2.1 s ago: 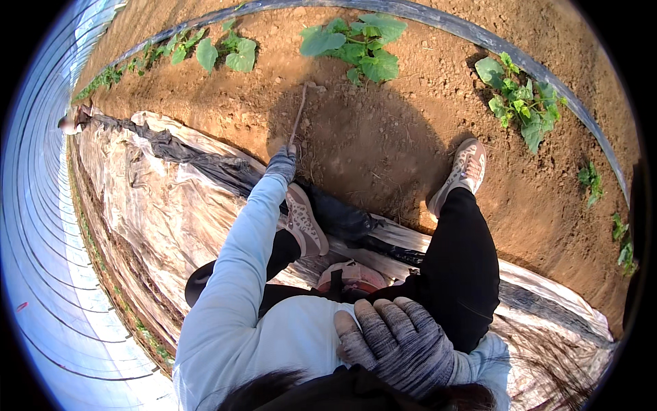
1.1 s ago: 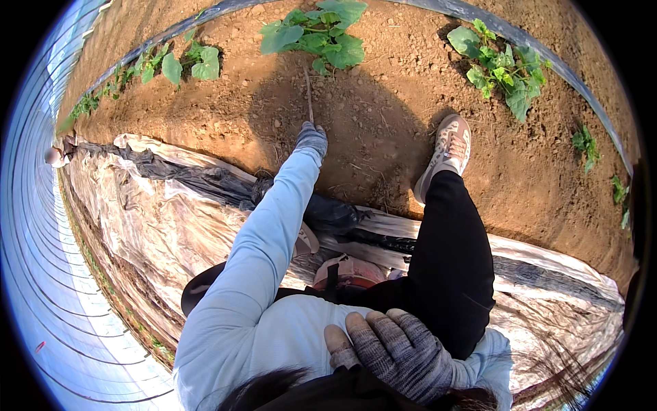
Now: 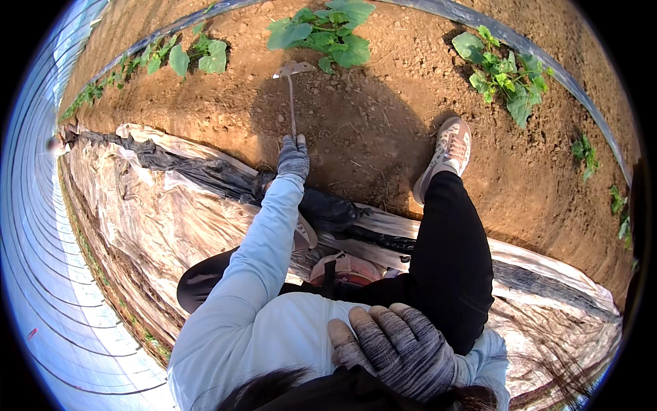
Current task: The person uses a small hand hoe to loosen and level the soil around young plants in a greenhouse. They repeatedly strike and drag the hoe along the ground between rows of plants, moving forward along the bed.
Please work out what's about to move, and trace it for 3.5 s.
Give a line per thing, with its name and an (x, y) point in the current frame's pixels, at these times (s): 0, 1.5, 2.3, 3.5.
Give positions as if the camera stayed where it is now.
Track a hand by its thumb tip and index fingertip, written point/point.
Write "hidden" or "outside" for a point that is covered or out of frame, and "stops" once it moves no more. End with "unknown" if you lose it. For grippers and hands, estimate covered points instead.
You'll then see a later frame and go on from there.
small metal hand hoe: (293, 107) (362, 82) (359, 151) (338, 145)
left hand: (301, 137)/(292, 140) (360, 114)/(351, 121) (348, 191)/(337, 187) (328, 186)/(319, 183)
right hand: (345, 352)/(338, 326) (362, 344)/(342, 321) (350, 353)/(338, 329) (350, 358)/(345, 330)

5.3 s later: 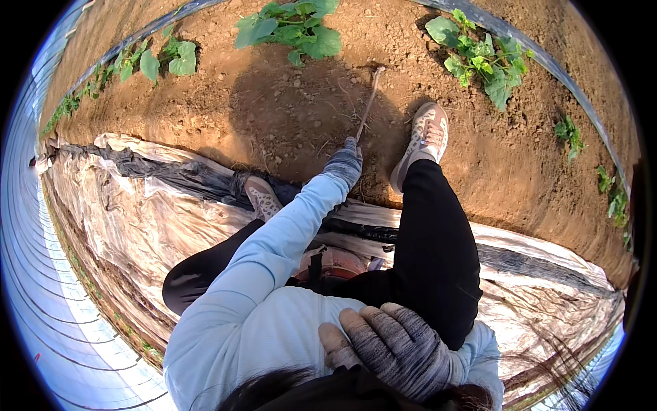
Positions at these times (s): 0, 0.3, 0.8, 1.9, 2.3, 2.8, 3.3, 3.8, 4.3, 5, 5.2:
small metal hand hoe: (368, 107) (357, 153) (370, 67) (351, 100) (342, 133) (341, 81) (331, 133) (336, 85) (330, 133) (337, 137) (360, 119)
left hand: (351, 139)/(353, 146) (338, 194)/(328, 186) (362, 102)/(353, 105) (342, 148)/(330, 143) (328, 176)/(320, 172) (335, 119)/(324, 122) (325, 178)/(315, 173) (334, 120)/(326, 126) (330, 178)/(322, 175) (340, 171)/(343, 170) (364, 156)/(360, 153)
right hand: (345, 354)/(329, 331) (345, 358)/(324, 338) (354, 352)/(335, 331) (341, 363)/(339, 337) (339, 359)/(340, 332) (341, 357)/(340, 331) (343, 358)/(341, 333) (343, 359)/(346, 336) (345, 362)/(344, 337) (313, 277)/(316, 252) (341, 276)/(348, 256)

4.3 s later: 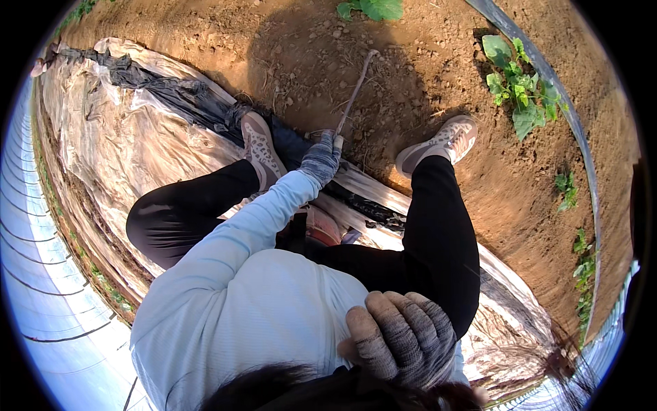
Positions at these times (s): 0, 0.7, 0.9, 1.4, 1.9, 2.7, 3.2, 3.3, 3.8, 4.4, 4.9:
small metal hand hoe: (354, 95) (361, 101) (391, 93) (410, 94) (400, 70) (422, 79) (429, 84) (432, 89) (446, 136) (422, 137) (375, 74)
left hand: (340, 138)/(330, 133) (351, 135)/(352, 135) (381, 129)/(376, 125) (400, 135)/(397, 133) (409, 110)/(405, 115) (439, 118)/(438, 121) (446, 124)/(439, 121) (448, 130)/(440, 126) (445, 169)/(438, 163) (408, 171)/(397, 164) (366, 107)/(348, 105)
right hand: (344, 339)/(353, 312) (317, 235)/(330, 209) (328, 240)/(342, 222) (326, 233)/(337, 220) (338, 199)/(346, 188) (428, 185)/(429, 175) (429, 214)/(430, 201) (424, 223)/(425, 210) (412, 282)/(414, 266) (448, 327)/(449, 310) (464, 330)/(466, 310)

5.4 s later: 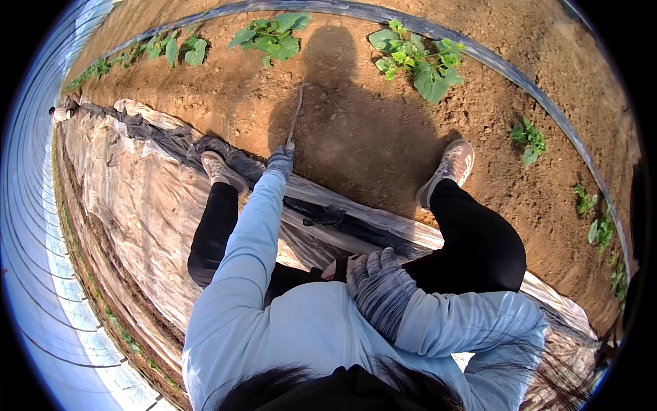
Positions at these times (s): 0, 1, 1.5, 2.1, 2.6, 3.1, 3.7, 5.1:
small metal hand hoe: (296, 116) (273, 130) (314, 99) (308, 128) (306, 118) (338, 111) (333, 145) (358, 131)
left hand: (291, 143)/(285, 148) (274, 161)/(270, 165) (309, 121)/(300, 127) (302, 158)/(294, 159) (305, 151)/(297, 154) (337, 136)/(328, 142) (327, 176)/(317, 179) (351, 165)/(340, 166)
right hand: (366, 285)/(363, 263) (375, 288)/(368, 260) (369, 285)/(361, 258) (375, 292)/(367, 265) (387, 297)/(379, 269) (384, 292)/(378, 264) (374, 297)/(367, 272) (372, 298)/(365, 273)

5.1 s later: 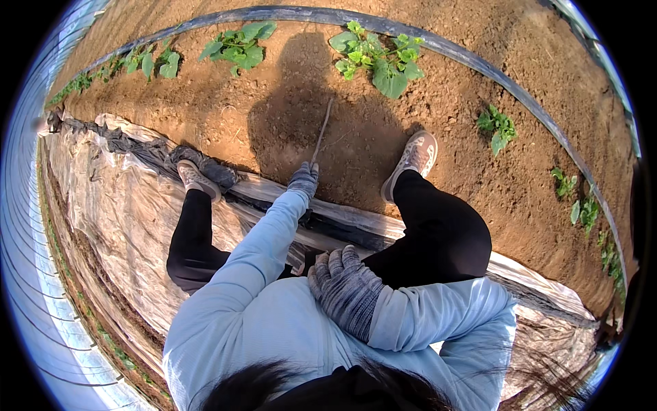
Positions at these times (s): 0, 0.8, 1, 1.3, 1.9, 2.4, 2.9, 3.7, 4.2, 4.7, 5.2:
small metal hand hoe: (322, 132) (306, 84) (307, 98) (298, 124) (270, 137) (281, 102) (262, 132) (313, 102) (329, 135) (318, 163) (326, 111)
left hand: (316, 165)/(307, 167) (305, 100)/(296, 107) (302, 121)/(294, 126) (291, 151)/(282, 154) (271, 169)/(266, 172) (272, 125)/(266, 130) (259, 162)/(252, 166) (317, 129)/(311, 132) (328, 166)/(317, 160) (317, 198)/(309, 196) (333, 133)/(324, 136)
right hand: (329, 287)/(321, 262) (344, 271)/(337, 242) (340, 271)/(333, 240) (329, 279)/(319, 251) (325, 282)/(312, 258) (328, 277)/(316, 251) (338, 290)/(323, 264) (380, 294)/(362, 271) (382, 293)/(369, 268) (378, 286)/(371, 260) (377, 281)/(370, 254)

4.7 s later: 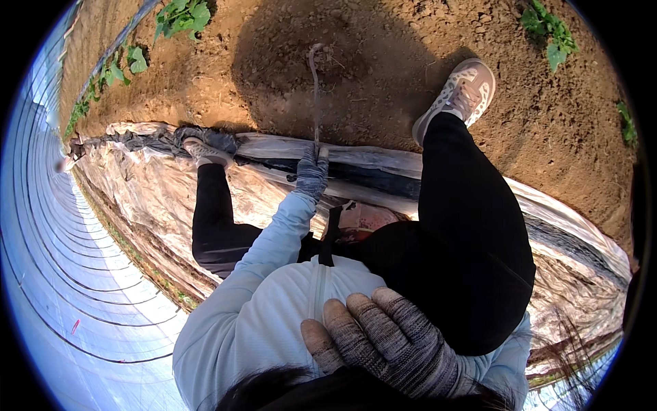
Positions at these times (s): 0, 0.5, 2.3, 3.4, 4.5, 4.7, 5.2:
small metal hand hoe: (316, 101) (305, 38) (290, 64) (303, 55) (348, 52) (353, 75) (336, 40)
left hand: (324, 144)/(317, 141) (321, 61)/(314, 67) (296, 101)/(288, 104) (310, 88)/(308, 97) (358, 91)/(346, 95) (355, 123)/(345, 124) (350, 78)/(341, 82)
right hand: (330, 341)/(308, 324) (328, 336)/(306, 318) (332, 336)/(305, 319) (335, 338)/(311, 321) (358, 344)/(329, 332) (359, 346)/(333, 332) (367, 354)/(350, 330)

